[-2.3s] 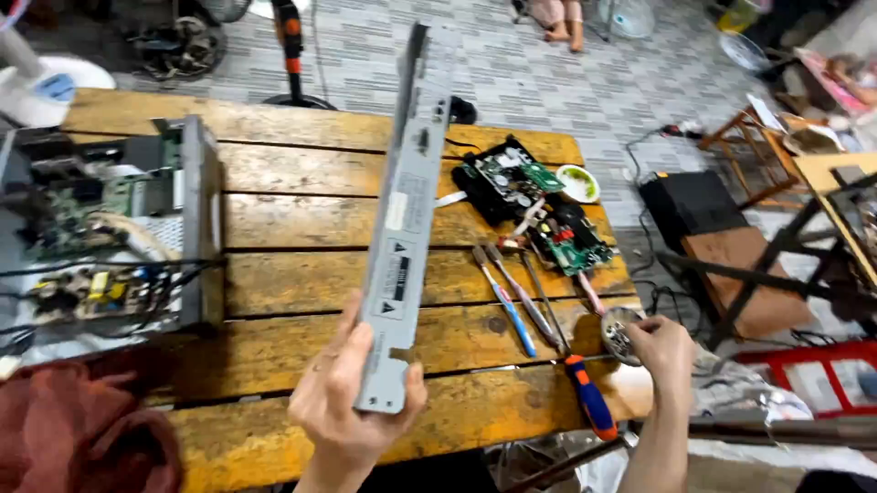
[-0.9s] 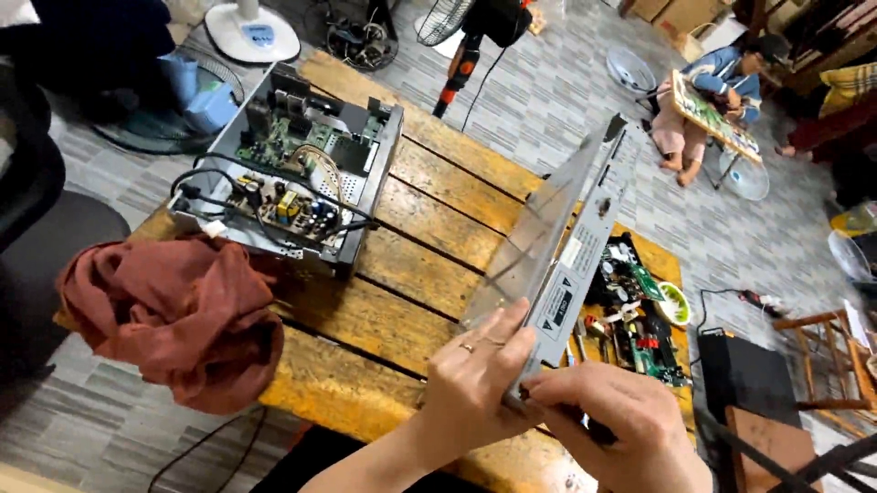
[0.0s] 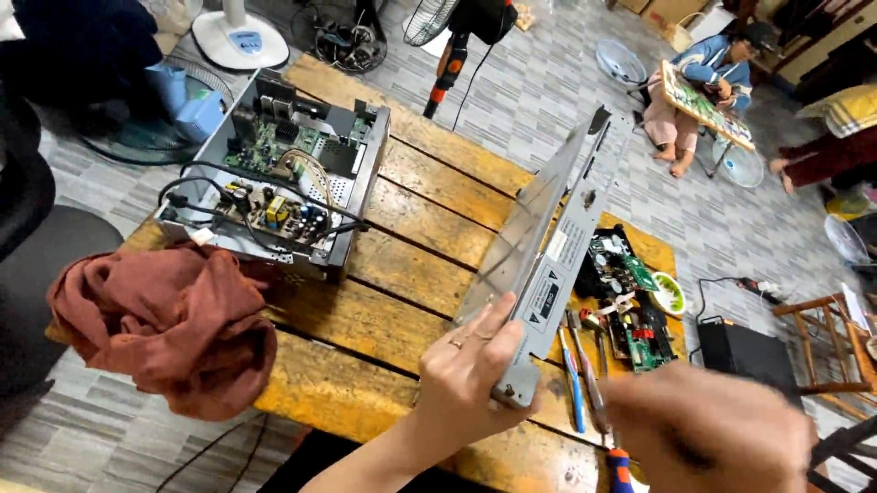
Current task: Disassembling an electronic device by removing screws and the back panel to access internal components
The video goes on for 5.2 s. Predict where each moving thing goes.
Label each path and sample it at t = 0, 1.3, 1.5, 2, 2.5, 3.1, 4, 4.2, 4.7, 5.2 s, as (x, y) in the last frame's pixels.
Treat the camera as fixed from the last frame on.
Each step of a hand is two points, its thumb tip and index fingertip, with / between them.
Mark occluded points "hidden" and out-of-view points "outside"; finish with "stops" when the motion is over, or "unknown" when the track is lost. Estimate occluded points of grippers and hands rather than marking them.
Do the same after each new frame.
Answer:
gray metal chassis with back panel: (548, 253) (560, 246) (559, 248) (555, 249) (555, 252) (552, 253) (554, 253) (558, 254) (567, 254) (579, 261)
black-handled screwdriver: (689, 449) (572, 411) (569, 407) (714, 388) (648, 413) (618, 396) (617, 397) (616, 396) (624, 390) (598, 373)
small metal screw: (508, 390) hidden hidden (511, 388) (511, 389) (515, 391) (519, 393) (525, 394) (541, 406) (541, 411)
right hand: (615, 383)/(597, 400) (512, 402)/(512, 385) (507, 400)/(510, 388) (657, 361)/(633, 353) outside/(748, 424) (794, 402)/(703, 393) (767, 402)/(684, 389) (759, 402)/(685, 396) (624, 407)/(600, 374) (586, 379)/(608, 355)

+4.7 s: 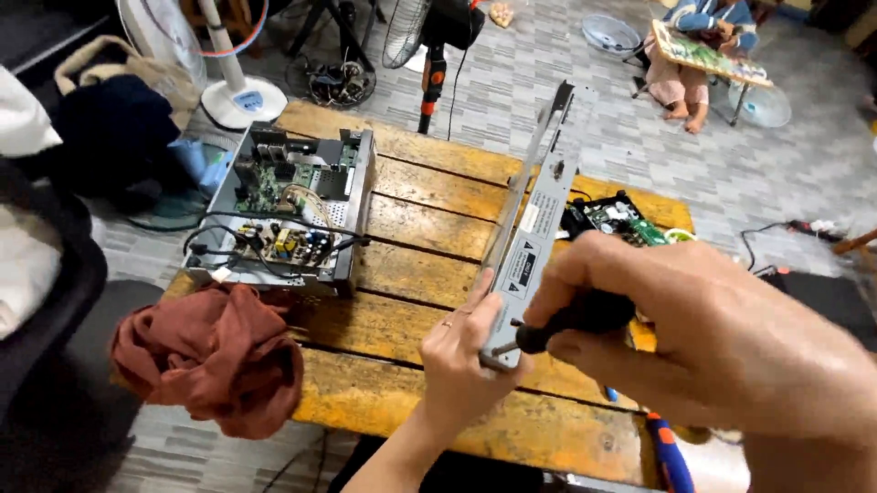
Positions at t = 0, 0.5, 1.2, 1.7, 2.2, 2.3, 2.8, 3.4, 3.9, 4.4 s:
gray metal chassis with back panel: (530, 223) (540, 226) (541, 227) (552, 231) (558, 234) (559, 232) (550, 227) (555, 234) (571, 226) (563, 236)
black-handled screwdriver: (565, 325) (549, 317) (555, 330) (568, 349) (581, 331) (576, 329) (566, 331) (580, 340) (592, 316) (575, 348)
small metal screw: (495, 352) (503, 360) (503, 361) (531, 368) (534, 369) (533, 369) (518, 363) (535, 373) (549, 379) (530, 372)
left hand: (516, 341)/(496, 300) (530, 344)/(501, 302) (529, 345)/(498, 302) (539, 349)/(509, 304) (544, 350)/(514, 306) (544, 348)/(514, 308) (540, 345)/(503, 302) (546, 349)/(509, 313) (555, 352)/(525, 316) (547, 352)/(516, 311)
right hand: (567, 340)/(541, 315) (538, 325)/(557, 300) (564, 346)/(581, 320) (575, 368)/(592, 346) (596, 334)/(637, 337) (597, 330)/(636, 336) (580, 339)/(619, 340) (612, 355)/(601, 329) (575, 338)/(547, 287) (598, 352)/(620, 362)

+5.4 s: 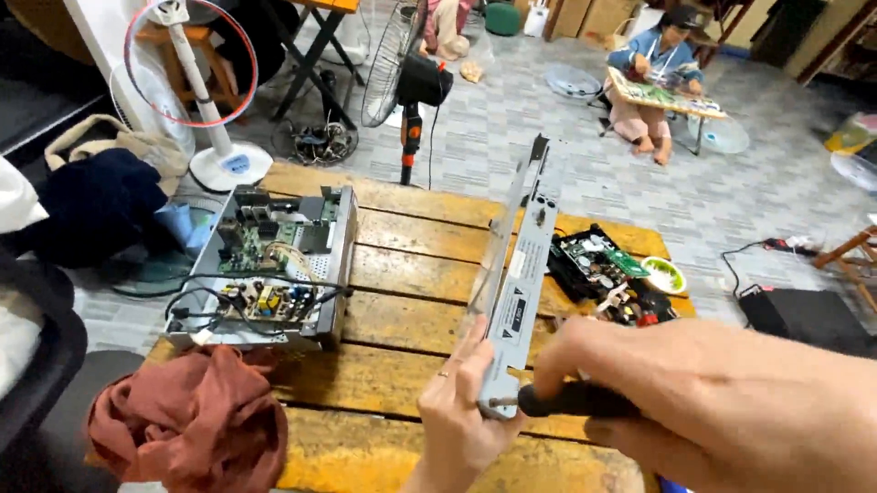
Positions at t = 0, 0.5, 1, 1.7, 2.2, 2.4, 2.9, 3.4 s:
black-handled screwdriver: (565, 400) (568, 396) (545, 373) (545, 366) (550, 372) (555, 362) (677, 310) (587, 273)
small metal screw: (492, 403) (479, 404) (474, 404) (489, 405) (490, 405) (490, 407) (487, 398) (483, 398)
left hand: (540, 396)/(489, 349) (520, 386)/(488, 353) (515, 384)/(481, 349) (523, 384)/(488, 350) (533, 391)/(490, 347) (527, 390)/(490, 350) (518, 377)/(485, 345) (515, 379)/(481, 346)
right hand: (591, 430)/(546, 402) (562, 429)/(573, 419) (536, 398)/(531, 352) (549, 386)/(549, 341) (543, 400)/(561, 357) (529, 379)/(590, 365) (659, 268)/(667, 265) (557, 184)/(543, 224)

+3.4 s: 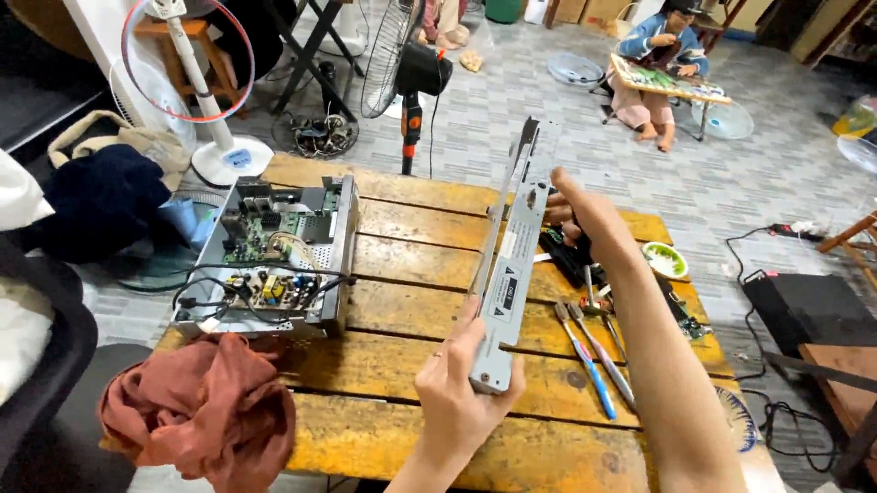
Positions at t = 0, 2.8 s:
gray metal chassis with back panel: (513, 251) (461, 327)
black-handled screwdriver: (585, 255) (735, 243)
left hand: (515, 358)/(480, 327) (199, 348)/(226, 302)
right hand: (554, 167)/(542, 208) (708, 237)/(685, 211)

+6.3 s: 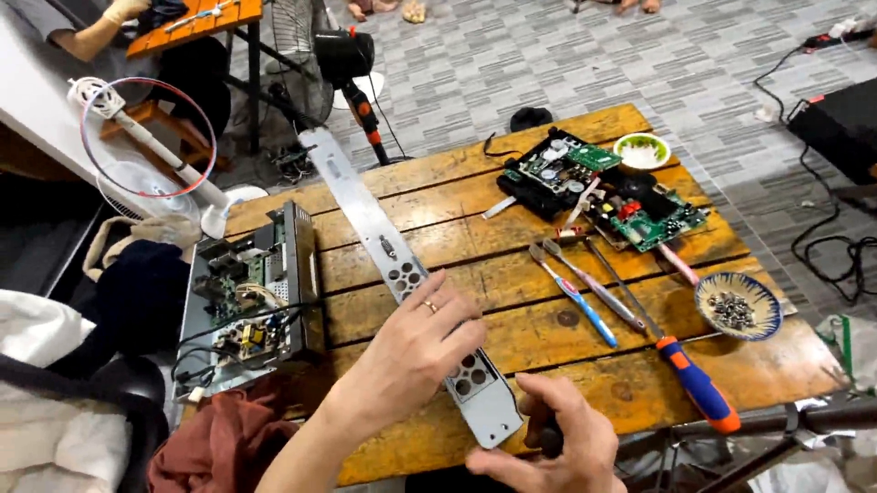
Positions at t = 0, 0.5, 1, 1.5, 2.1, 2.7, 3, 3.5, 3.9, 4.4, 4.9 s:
gray metal chassis with back panel: (395, 267) (363, 287) (362, 287) (372, 246) (374, 233) (376, 239) (367, 240) (370, 237) (364, 238) (366, 239) (370, 233)
black-handled screwdriver: (548, 438) (533, 447) (615, 432) hidden hidden hidden (721, 308) (659, 314) (586, 323) (582, 334) (591, 332)
left hand: (470, 331)/(473, 338) (454, 337)/(452, 348) (455, 344)/(454, 354) (483, 286)/(476, 300) (489, 271)/(482, 281) (474, 276)/(479, 291) (501, 390)/(493, 294) (509, 384)/(479, 303) (507, 382)/(477, 306) (512, 382)/(485, 304) (520, 378)/(480, 302)
right hand: (469, 457)/(521, 379) (466, 442)/(497, 381) (567, 426)/(581, 375) (743, 321)/(738, 321) (715, 306)/(722, 307) (729, 294)/(722, 291) (677, 302)/(669, 302) (603, 320)/(594, 320) (525, 343)/(516, 342) (528, 347)/(511, 344) (531, 342)/(510, 327)

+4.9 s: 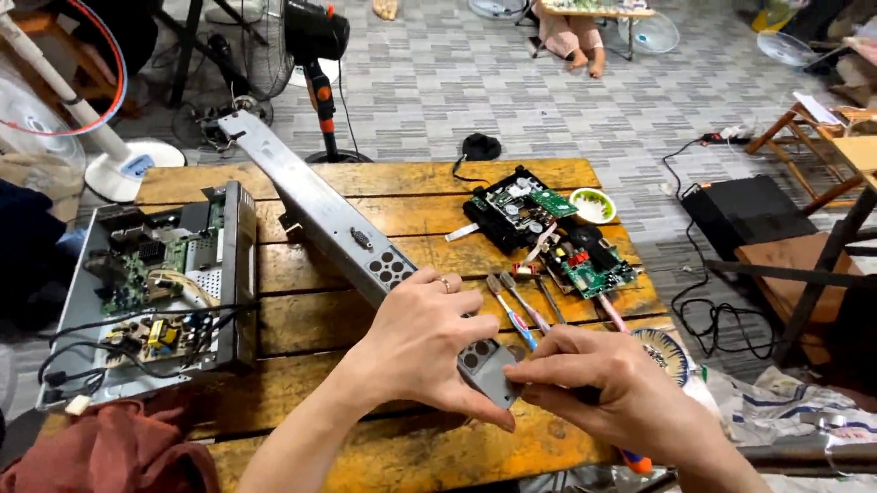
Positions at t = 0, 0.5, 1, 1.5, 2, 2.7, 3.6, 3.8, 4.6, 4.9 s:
black-handled screwdriver: (586, 394) (659, 319) (576, 359) (567, 357) (567, 358) (570, 364) (577, 335) (577, 336) (595, 348) (592, 332)
small metal screw: (508, 393) (513, 385) (508, 401) (507, 399) (509, 396) (510, 404) (534, 397) (536, 391) (531, 388) (526, 378)
left hand: (512, 434)/(471, 345) (510, 433)/(468, 347) (514, 431)/(467, 350) (514, 429)/(473, 348) (516, 427)/(472, 347) (516, 427)/(472, 346) (526, 420)/(492, 337) (528, 416)/(491, 336) (528, 417)/(488, 343) (525, 413)/(511, 335)
right hand: (523, 396)/(504, 378) (777, 279)/(675, 307) (667, 283)/(617, 323) (638, 282)/(603, 322) (628, 288)/(601, 329) (593, 326)/(579, 360) (595, 342)/(589, 333) (572, 337)/(581, 312) (647, 353)/(635, 328) (607, 340)/(628, 324)

